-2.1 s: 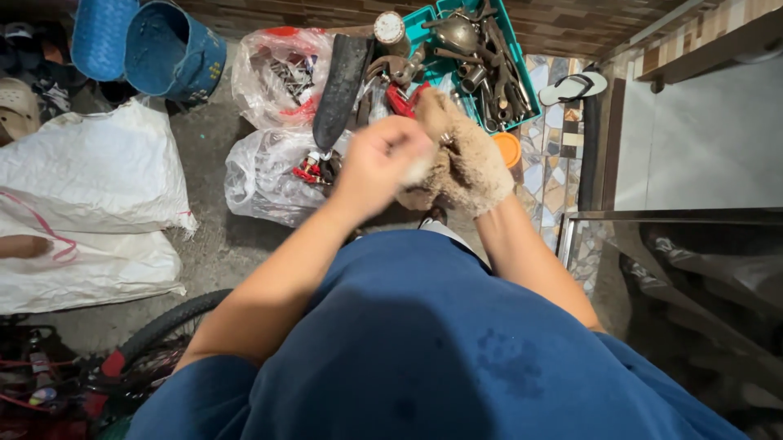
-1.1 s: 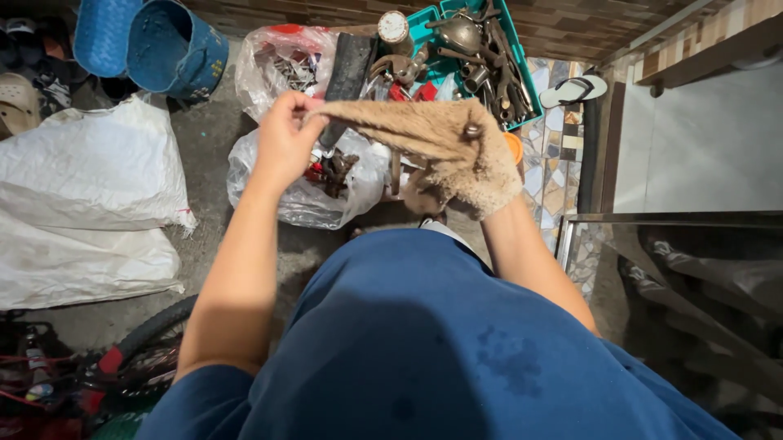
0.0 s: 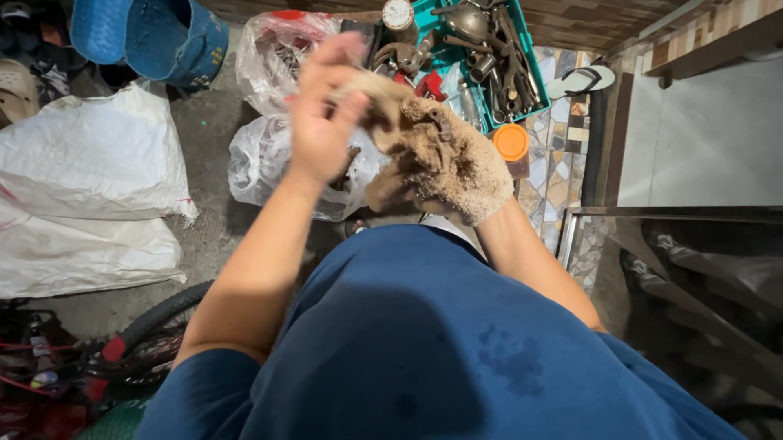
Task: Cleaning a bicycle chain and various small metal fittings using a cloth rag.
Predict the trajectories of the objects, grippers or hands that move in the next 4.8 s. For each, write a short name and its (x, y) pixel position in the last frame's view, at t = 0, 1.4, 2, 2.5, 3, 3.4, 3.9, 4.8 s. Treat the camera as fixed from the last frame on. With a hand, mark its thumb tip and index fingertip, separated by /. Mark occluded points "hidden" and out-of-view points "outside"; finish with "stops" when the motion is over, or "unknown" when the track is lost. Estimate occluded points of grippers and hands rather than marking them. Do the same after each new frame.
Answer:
small dark metal fitting: (432, 119) (429, 124) hidden hidden hidden hidden (406, 109) hidden
left hand: (366, 93)/(370, 88) (401, 99)/(399, 89) (414, 99)/(404, 95) (410, 129)/(411, 109) (412, 134)/(427, 114) (408, 108)/(401, 98) (356, 76)/(356, 81) (400, 123)/(393, 113)
right hand: (443, 115)/(419, 108) (431, 113)/(410, 109) (419, 114)/(398, 117) (427, 112)/(413, 113) (421, 110)/(408, 101) (419, 114)/(409, 104) (403, 133)/(395, 108) (407, 136)/(406, 121)

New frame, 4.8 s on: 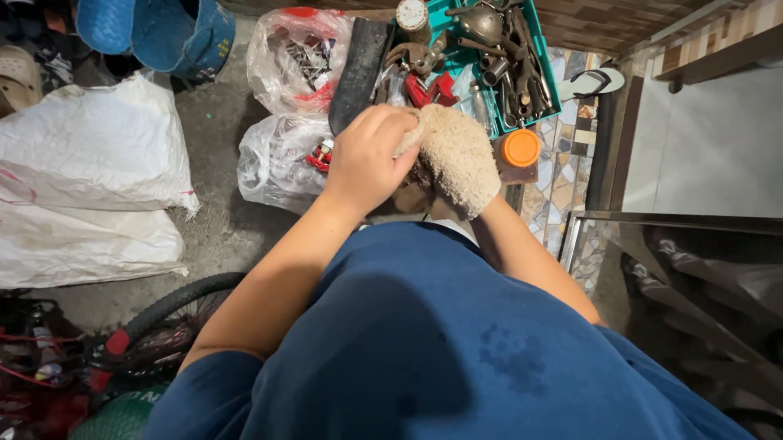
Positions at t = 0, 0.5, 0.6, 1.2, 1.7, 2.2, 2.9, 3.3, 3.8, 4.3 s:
beige cloth rag: (450, 156) (453, 160) (446, 163) (451, 167) (455, 163) (449, 169) (439, 175) (435, 166) (459, 173) (502, 195)
left hand: (418, 131)/(411, 121) (419, 116)/(407, 118) (412, 112)/(401, 118) (416, 133)/(419, 122) (413, 132)/(409, 117) (414, 145)/(405, 132) (399, 143)/(394, 148) (361, 135)/(365, 137) (378, 124)/(374, 110) (345, 163)/(336, 162)
right hand: (421, 140)/(420, 125) (420, 153)/(414, 124) (417, 160)/(412, 125) (436, 116)/(422, 109) (433, 143)/(424, 130) (418, 168)/(405, 141) (412, 181)/(411, 134) (438, 119)/(415, 129) (443, 140)/(433, 141) (494, 180)/(484, 174)

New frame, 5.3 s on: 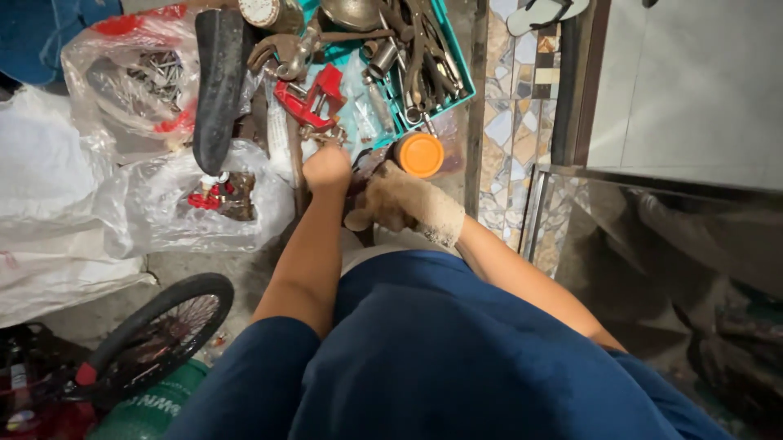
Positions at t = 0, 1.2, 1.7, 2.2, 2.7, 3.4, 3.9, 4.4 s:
beige cloth rag: (410, 204) (383, 172) (323, 205) (297, 222) (293, 209) (295, 246) stops
shiny silver metal fitting: hidden (370, 139) (323, 158) (278, 175) (283, 166) hidden hidden hidden
left hand: (342, 148)/(334, 152) (336, 171)/(320, 157) (261, 205)/(275, 179) (220, 256)/(210, 220) (187, 183)/(172, 164) (264, 213)/(256, 213) (234, 223)/(237, 219) (223, 224)/(226, 212)
right hand: (373, 212)/(374, 214) (382, 115)/(349, 122) (295, 162)/(277, 180) (286, 166)/(263, 177) (285, 155)/(268, 166) (243, 269)/(228, 241) (251, 245)/(266, 257) (259, 245)/(248, 224)

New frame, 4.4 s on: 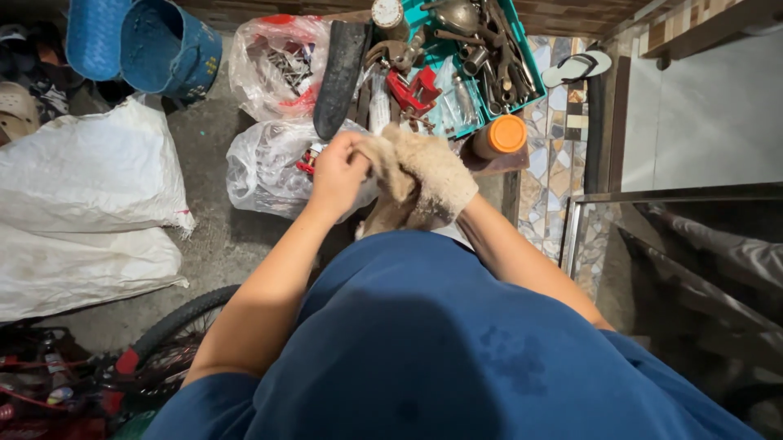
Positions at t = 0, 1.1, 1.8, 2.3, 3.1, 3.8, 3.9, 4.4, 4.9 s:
beige cloth rag: (418, 175) (421, 173) (421, 174) (428, 175) (393, 151) (415, 158) (411, 156) (397, 141) (400, 147)
shiny silver metal fitting: hidden hidden hidden hidden (398, 129) (398, 124) (399, 124) (399, 120) (397, 146)
left hand: (366, 150)/(367, 143) (382, 163)/(387, 144) (387, 169)/(384, 149) (399, 172)/(396, 157) (360, 143)/(356, 101) (392, 161)/(386, 123) (393, 158)/(385, 120) (364, 113)/(380, 94) (351, 102)/(372, 86)
right hand: (395, 169)/(388, 152) (411, 146)/(399, 151) (395, 189)/(393, 148) (401, 171)/(397, 148) (397, 146)/(396, 129) (397, 166)/(390, 120) (388, 175)/(383, 128) (423, 143)/(416, 112) (424, 156)/(416, 130)

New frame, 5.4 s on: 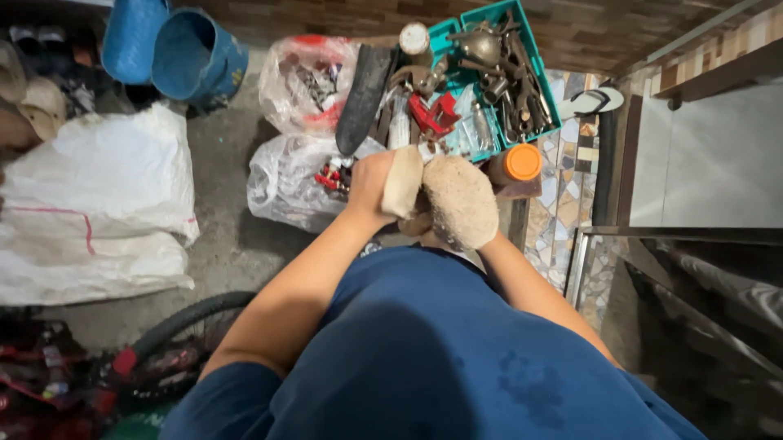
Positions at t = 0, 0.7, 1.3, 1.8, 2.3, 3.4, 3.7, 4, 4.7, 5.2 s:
beige cloth rag: (440, 196) (458, 203) (453, 199) (458, 195) (456, 194) (470, 210) (476, 215) (497, 204) (538, 162) (541, 160)
shiny silver metal fitting: (423, 172) (429, 176) (428, 167) (438, 160) (440, 159) (349, 178) (351, 172) hidden hidden hidden
left hand: (414, 173)/(415, 155) (410, 197)/(405, 154) (410, 177)/(413, 177) (385, 170)/(388, 170) (357, 151)/(360, 154) (349, 181)/(345, 173) (351, 179)/(348, 162) (352, 186)/(349, 181) (435, 166)/(427, 162) (430, 161)/(421, 162)
right hand: (433, 196)/(434, 178) (437, 183)/(442, 169) (425, 186)/(425, 168) (434, 165)/(425, 164) (431, 201)/(436, 169) (449, 213)/(445, 191) (455, 233)/(454, 188) (471, 229)/(461, 194) (527, 146)/(513, 148) (529, 138)/(518, 142)

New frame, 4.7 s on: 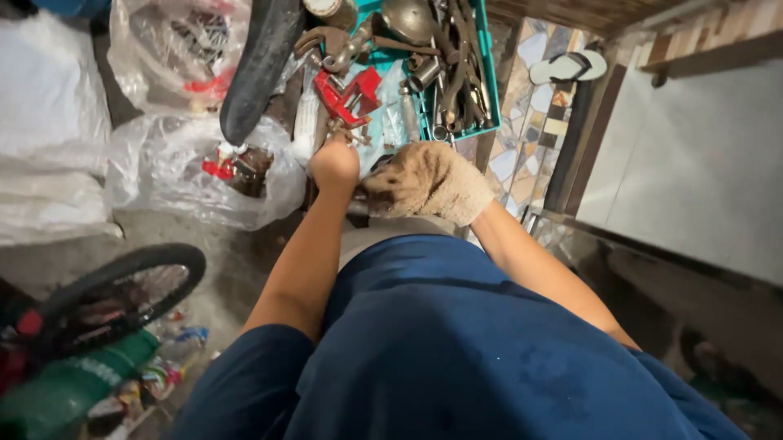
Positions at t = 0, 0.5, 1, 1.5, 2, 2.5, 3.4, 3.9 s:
beige cloth rag: (428, 183) (432, 180) (436, 187) (425, 179) (386, 178) (302, 184) (301, 235) (279, 253)
left hand: (351, 146)/(344, 139) (346, 139)/(337, 137) (347, 136)/(335, 134) (404, 181)/(390, 148) (330, 195)/(316, 183) (134, 143)/(178, 126) (244, 240)/(224, 232) (194, 239)/(211, 226)
right hand: (418, 163)/(404, 163) (424, 152)/(408, 157) (426, 159)/(406, 161) (399, 161)/(383, 159) (360, 143)/(355, 157) (343, 134)/(313, 129) (298, 167)/(294, 162) (282, 174)/(260, 170)

